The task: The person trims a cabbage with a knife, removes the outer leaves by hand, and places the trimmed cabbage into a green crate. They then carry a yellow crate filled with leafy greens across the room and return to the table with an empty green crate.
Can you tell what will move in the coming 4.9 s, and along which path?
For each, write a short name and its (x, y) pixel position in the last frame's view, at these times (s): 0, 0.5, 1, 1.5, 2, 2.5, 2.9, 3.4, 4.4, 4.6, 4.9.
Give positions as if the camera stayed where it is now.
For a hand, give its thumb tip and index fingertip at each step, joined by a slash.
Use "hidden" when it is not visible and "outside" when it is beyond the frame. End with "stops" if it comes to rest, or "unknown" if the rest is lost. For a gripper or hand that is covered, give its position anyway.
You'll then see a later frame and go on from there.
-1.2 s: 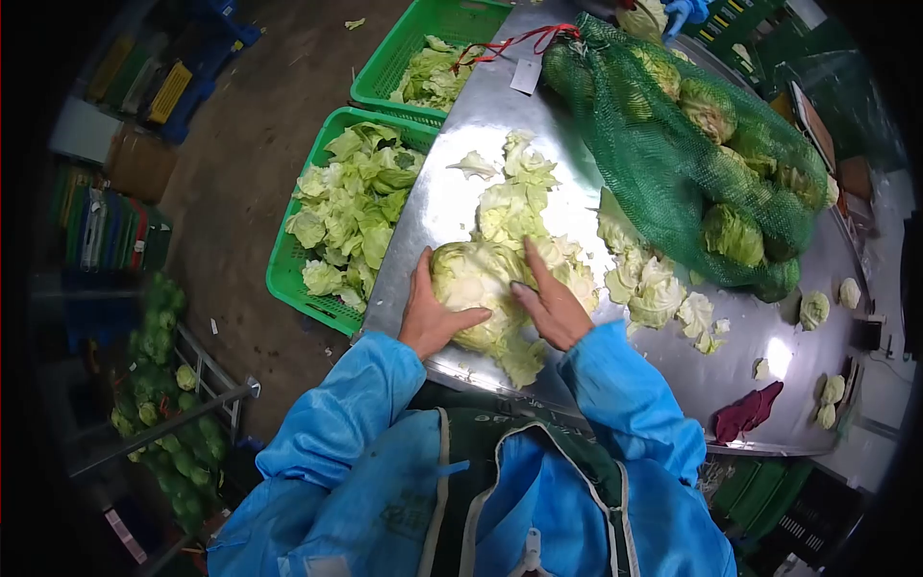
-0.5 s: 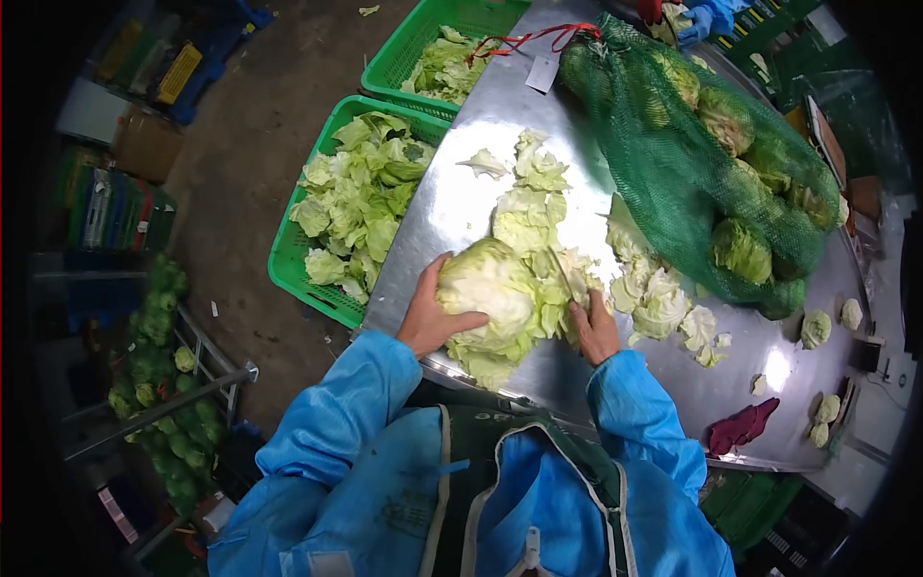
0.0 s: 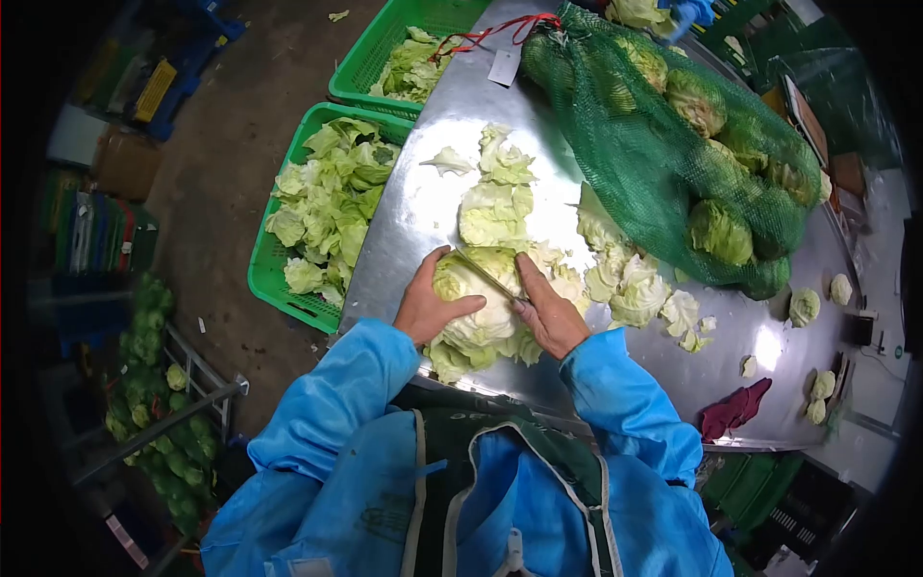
pale green cabbage head: (477, 296) (482, 292) (479, 289) (471, 288) (472, 285) (440, 301) (462, 298) (451, 313) (452, 308) (452, 315) (437, 326)
kitchen knife: (489, 278) (497, 261) (530, 257) (545, 277) (485, 238) (567, 279) (464, 289) (523, 241) (487, 246) (493, 239) (478, 249)
left hand: (481, 302)/(450, 254) (487, 293)/(456, 250) (463, 298)/(424, 236) (489, 322)/(425, 253) (497, 311)/(448, 251) (460, 330)/(398, 275) (492, 330)/(425, 266) (466, 358)/(416, 284) (472, 346)/(436, 275) (467, 354)/(435, 283) (441, 330)/(397, 292)
right hand: (516, 302)/(522, 257) (521, 285)/(525, 249) (539, 282)/(546, 262) (540, 301)/(557, 264) (519, 258)/(527, 239) (567, 300)/(570, 281) (492, 314)/(505, 273) (530, 277)/(536, 266) (473, 285)/(487, 269) (484, 275)/(492, 269) (477, 298)/(484, 281)

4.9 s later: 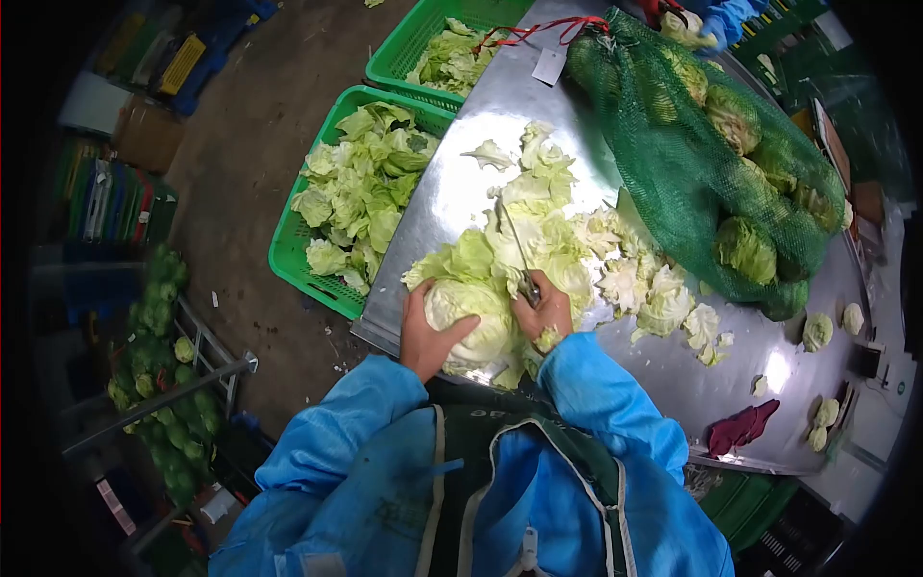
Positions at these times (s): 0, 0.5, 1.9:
pale green cabbage head: (470, 319) (494, 333) (478, 315)
kitchen knife: (516, 245) (523, 248) (563, 282)
left hand: (474, 323)/(431, 281) (499, 364)/(470, 298) (443, 305)/(454, 296)
right hand: (512, 294)/(519, 277) (522, 290)/(525, 267) (557, 297)/(563, 284)

